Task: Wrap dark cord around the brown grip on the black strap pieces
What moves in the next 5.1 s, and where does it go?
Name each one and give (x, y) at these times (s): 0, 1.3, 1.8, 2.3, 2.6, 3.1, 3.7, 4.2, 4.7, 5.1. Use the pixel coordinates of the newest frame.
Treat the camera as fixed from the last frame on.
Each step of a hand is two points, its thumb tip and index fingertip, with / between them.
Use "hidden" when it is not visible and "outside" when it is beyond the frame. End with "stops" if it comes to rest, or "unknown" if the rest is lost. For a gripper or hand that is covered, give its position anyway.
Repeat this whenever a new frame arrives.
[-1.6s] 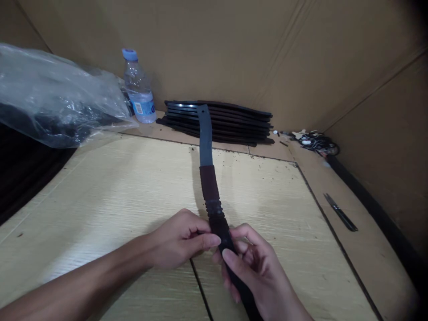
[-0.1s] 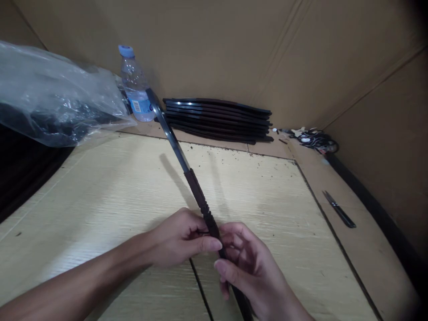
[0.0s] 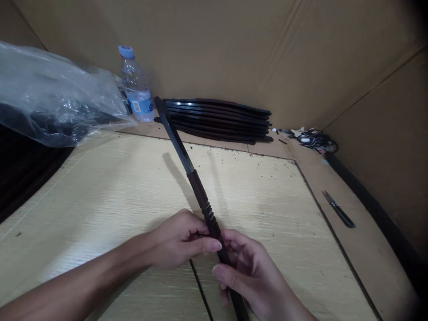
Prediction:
left hand: (223, 246)/(228, 252) (221, 242)/(218, 257) (223, 250)/(230, 256) (222, 248)/(217, 256) (221, 248)/(205, 260) (222, 246)/(197, 254) (221, 243)/(207, 262) (220, 241)/(215, 262) (220, 239)/(215, 257) (220, 238)/(216, 253)
right hand: (213, 268)/(212, 242) (230, 242)/(226, 248) (213, 278)/(217, 239) (212, 274)/(220, 254) (212, 271)/(223, 257) (213, 263)/(226, 256) (221, 254)/(230, 247) (232, 235)/(227, 245) (230, 236)/(225, 245) (226, 243)/(224, 247)

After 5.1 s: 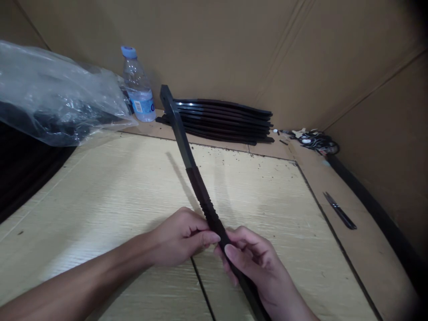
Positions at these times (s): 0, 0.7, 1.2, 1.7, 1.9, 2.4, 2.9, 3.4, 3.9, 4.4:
black curved strap with brown cord-wrapped grip: (209, 210) (208, 211) (208, 211) (208, 211) (208, 211) (208, 212) (207, 216) (214, 215) (219, 215) (220, 219)
left hand: (220, 238)/(216, 254) (223, 241)/(227, 251) (223, 242)/(232, 248) (223, 242)/(232, 248) (223, 242)/(234, 246) (224, 242)/(234, 245) (224, 247)/(238, 249) (228, 242)/(235, 262) (232, 240)/(231, 246) (234, 244)/(234, 257)
right hand: (226, 244)/(224, 247) (229, 238)/(221, 243) (225, 242)/(220, 236) (224, 244)/(221, 238) (223, 244)/(222, 238) (224, 244)/(223, 238) (222, 250)/(224, 228) (221, 249)/(223, 239) (234, 234)/(236, 242) (236, 231)/(238, 254)

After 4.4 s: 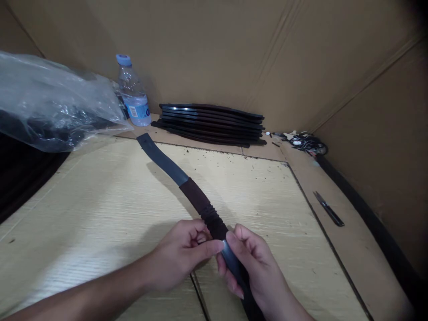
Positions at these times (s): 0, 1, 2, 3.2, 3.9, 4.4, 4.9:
left hand: (226, 243)/(226, 257) (229, 250)/(225, 236) (226, 243)/(225, 247) (227, 243)/(232, 262) (228, 247)/(230, 264) (225, 248)/(228, 264) (226, 255)/(227, 273)
right hand: (228, 231)/(230, 254) (229, 227)/(229, 244) (225, 231)/(225, 260) (225, 231)/(224, 259) (225, 233)/(224, 267) (223, 233)/(223, 258) (226, 239)/(223, 267)

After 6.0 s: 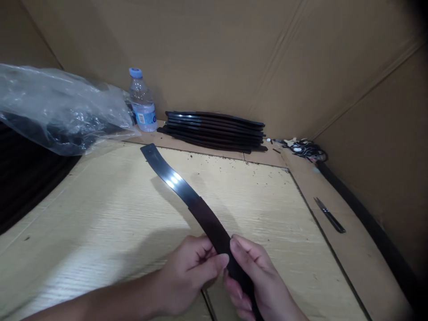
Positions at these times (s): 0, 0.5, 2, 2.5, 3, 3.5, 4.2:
black curved strap with brown cord-wrapped grip: (215, 230) (219, 228) (220, 226) (217, 220) (214, 217) (207, 221) (209, 223)
left hand: (230, 257)/(233, 274) (228, 247)/(234, 267) (228, 245)/(232, 265) (220, 231)/(224, 247) (220, 231)/(222, 247) (225, 242)/(237, 242) (222, 241)/(227, 241)
right hand: (228, 238)/(229, 263) (233, 231)/(228, 253) (226, 232)/(229, 254) (232, 236)/(231, 240) (231, 240)/(225, 239) (220, 257)/(222, 238) (301, 232)/(312, 268)

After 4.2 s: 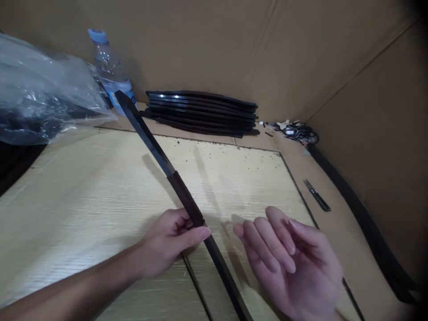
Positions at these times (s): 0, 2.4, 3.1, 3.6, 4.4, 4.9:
left hand: (208, 231)/(214, 230) (206, 230)/(207, 235) (207, 230)/(210, 234) (200, 221)/(203, 232) (200, 212)/(191, 234) (204, 223)/(205, 234)
right hand: (292, 217)/(302, 255) (285, 279)/(271, 276) (220, 237)/(233, 212) (209, 236)/(204, 253) (217, 221)/(215, 242) (209, 233)/(204, 243)

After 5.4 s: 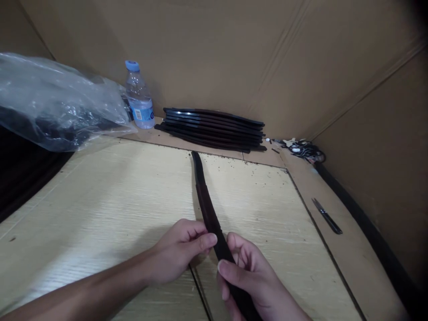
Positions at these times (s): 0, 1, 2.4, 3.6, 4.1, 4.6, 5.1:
black curved strap with brown cord-wrapped grip: (213, 228) (213, 219) (209, 219) (214, 224) (208, 226) (210, 225) (211, 226)
left hand: (218, 239)/(219, 255) (214, 228)/(203, 246) (220, 236)/(224, 244) (218, 234)/(214, 257) (217, 236)/(216, 252) (218, 235)/(215, 252) unknown
right hand: (220, 261)/(226, 259) (230, 239)/(234, 252) (222, 254)/(225, 248) (222, 254)/(227, 250) (222, 253)/(216, 242) (215, 262)/(208, 253) (216, 266)/(220, 260)

